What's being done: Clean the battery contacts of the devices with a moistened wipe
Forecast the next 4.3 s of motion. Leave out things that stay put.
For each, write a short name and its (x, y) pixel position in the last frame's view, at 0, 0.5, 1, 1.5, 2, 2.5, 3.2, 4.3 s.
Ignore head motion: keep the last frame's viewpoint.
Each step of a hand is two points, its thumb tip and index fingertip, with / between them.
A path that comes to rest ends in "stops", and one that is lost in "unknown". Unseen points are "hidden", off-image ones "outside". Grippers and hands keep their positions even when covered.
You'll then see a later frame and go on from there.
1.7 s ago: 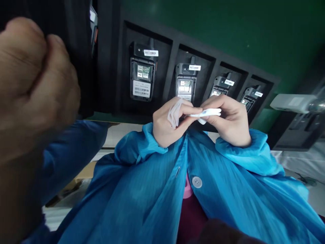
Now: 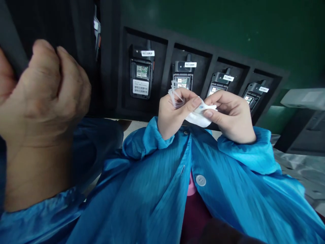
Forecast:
white folded wipe: (201, 115) (202, 104) (192, 90) (184, 80) hidden hidden hidden outside
plastic dispenser bottle with metal pump top: (306, 98) (306, 98) (306, 98) (306, 98) (306, 98) (306, 98) (306, 98) (317, 96)
bunch of thin translucent white frames: (176, 96) (174, 103) (169, 108) (187, 107) (186, 107) (187, 108) (212, 98) hidden
left hand: (202, 100)/(198, 102) (202, 107)/(199, 102) (181, 107)/(182, 102) (185, 103)/(182, 109) (184, 101)/(182, 110) (183, 101)/(184, 108) (236, 108)/(219, 111) (295, 108)/(319, 90)
right hand: (203, 113)/(204, 108) (203, 106)/(202, 104) unknown

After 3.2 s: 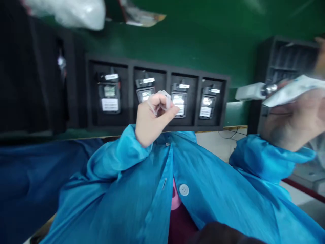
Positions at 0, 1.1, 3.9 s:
white folded wipe: hidden (291, 101) (75, 132)
plastic dispenser bottle with metal pump top: (254, 91) (260, 90) (97, 145)
bunch of thin translucent white frames: (160, 102) hidden (96, 136)
left hand: (181, 108)/(171, 112) (249, 102)/(259, 85) (122, 140)/(103, 127)

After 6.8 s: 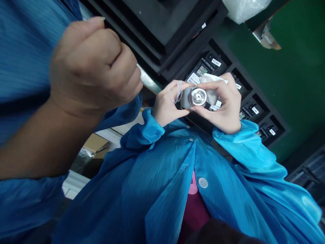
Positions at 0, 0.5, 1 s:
white folded wipe: (212, 81) (240, 75) (265, 89)
plastic dispenser bottle with metal pump top: (193, 98) (199, 97) (210, 97)
right hand: (191, 109)/(198, 89) (244, 91)/(226, 74) (261, 94)/(272, 88)

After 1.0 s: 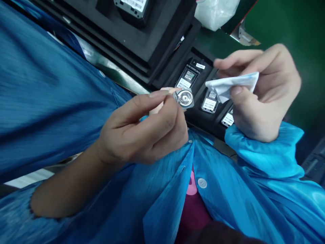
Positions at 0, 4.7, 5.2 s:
left hand: (160, 94)/(174, 110) (160, 105)/(167, 104) (190, 104)/(181, 107)
right hand: (227, 90)/(239, 83) (254, 134)/(255, 130) unknown

